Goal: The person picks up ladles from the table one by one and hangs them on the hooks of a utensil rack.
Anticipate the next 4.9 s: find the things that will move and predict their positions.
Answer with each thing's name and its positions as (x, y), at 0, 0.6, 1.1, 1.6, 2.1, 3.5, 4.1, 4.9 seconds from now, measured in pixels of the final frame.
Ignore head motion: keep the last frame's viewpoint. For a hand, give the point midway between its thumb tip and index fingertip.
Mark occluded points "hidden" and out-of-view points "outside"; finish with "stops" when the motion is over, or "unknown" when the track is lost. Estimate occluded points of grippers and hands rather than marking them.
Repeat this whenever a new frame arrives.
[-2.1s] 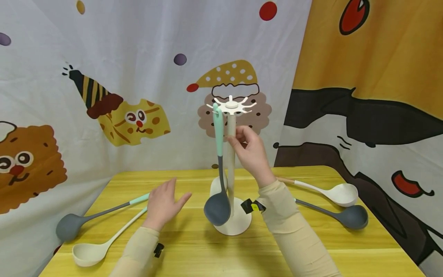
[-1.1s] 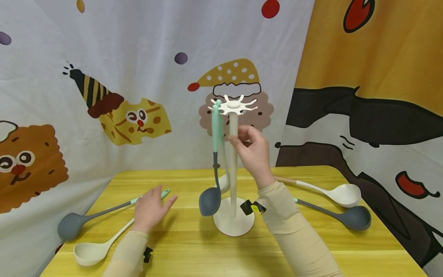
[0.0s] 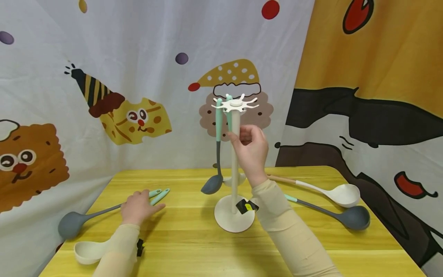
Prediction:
white ladle with mint handle: (109, 241) (109, 241) (109, 241) (109, 241) (111, 241) (110, 243) (109, 245) (163, 191)
left hand: (156, 202) (154, 204) (152, 206) (151, 207) (150, 207) (147, 207) (153, 203) (161, 195)

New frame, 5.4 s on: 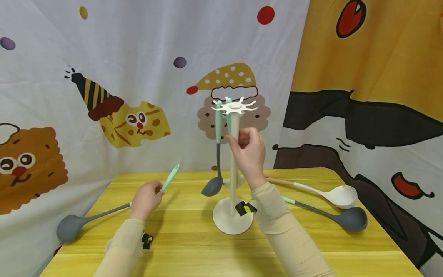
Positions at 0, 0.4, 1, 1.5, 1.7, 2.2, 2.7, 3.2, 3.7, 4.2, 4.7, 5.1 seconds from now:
white ladle with mint handle: (164, 187) (167, 184) (168, 183) (171, 182) (171, 183) (171, 193) (176, 190) (180, 184) (183, 179) (186, 174) (190, 171) (193, 168)
left hand: (163, 192) (167, 188) (170, 184) (173, 182) (174, 181) (177, 178) (181, 174) (184, 169) (187, 164) (190, 161) (194, 156) (196, 153)

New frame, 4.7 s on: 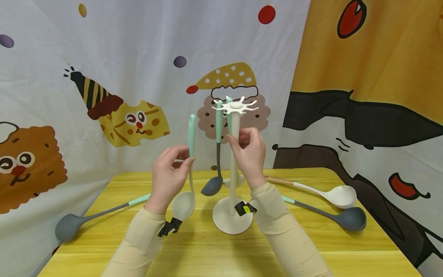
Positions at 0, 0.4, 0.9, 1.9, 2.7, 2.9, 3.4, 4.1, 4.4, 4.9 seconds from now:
white ladle with mint handle: (190, 171) (194, 167) (198, 164) (203, 161) (210, 162) (212, 162) (214, 163) stops
left hand: (194, 156) (197, 153) (202, 148) (209, 144) (216, 146) (218, 147) (219, 148) (211, 147) (207, 149) (207, 152)

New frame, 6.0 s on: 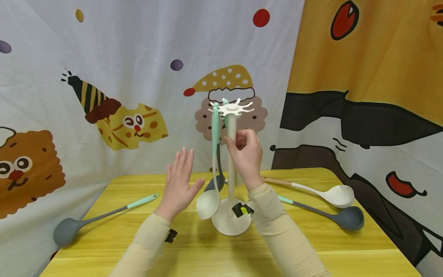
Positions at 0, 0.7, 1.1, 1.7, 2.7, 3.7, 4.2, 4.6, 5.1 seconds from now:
left hand: (199, 164) (192, 171) (187, 176) (182, 182) (170, 188) (158, 194) (152, 196) (148, 197) (143, 198)

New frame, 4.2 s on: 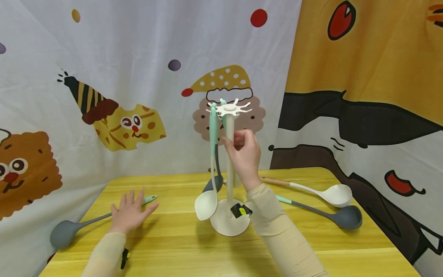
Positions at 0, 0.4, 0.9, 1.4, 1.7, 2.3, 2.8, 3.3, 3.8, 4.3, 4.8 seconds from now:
left hand: (150, 198) (146, 198) (141, 199) (136, 201) (133, 202) (130, 204) (129, 209) stops

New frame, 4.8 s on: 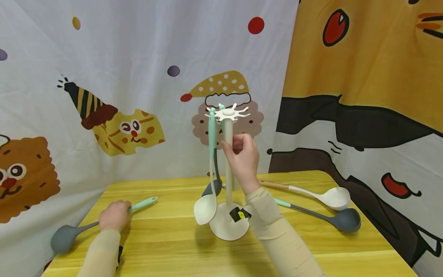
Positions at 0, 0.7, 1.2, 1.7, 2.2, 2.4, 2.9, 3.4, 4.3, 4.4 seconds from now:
gray ladle with mint handle: (100, 222) (111, 214) (122, 206) (128, 200) (131, 194) (131, 192) (134, 189) (141, 188) (148, 187) (149, 187)
left hand: (129, 213) (136, 204) (141, 195) (142, 189) (140, 180) (139, 179) (138, 176) (139, 174) (147, 173) (148, 173)

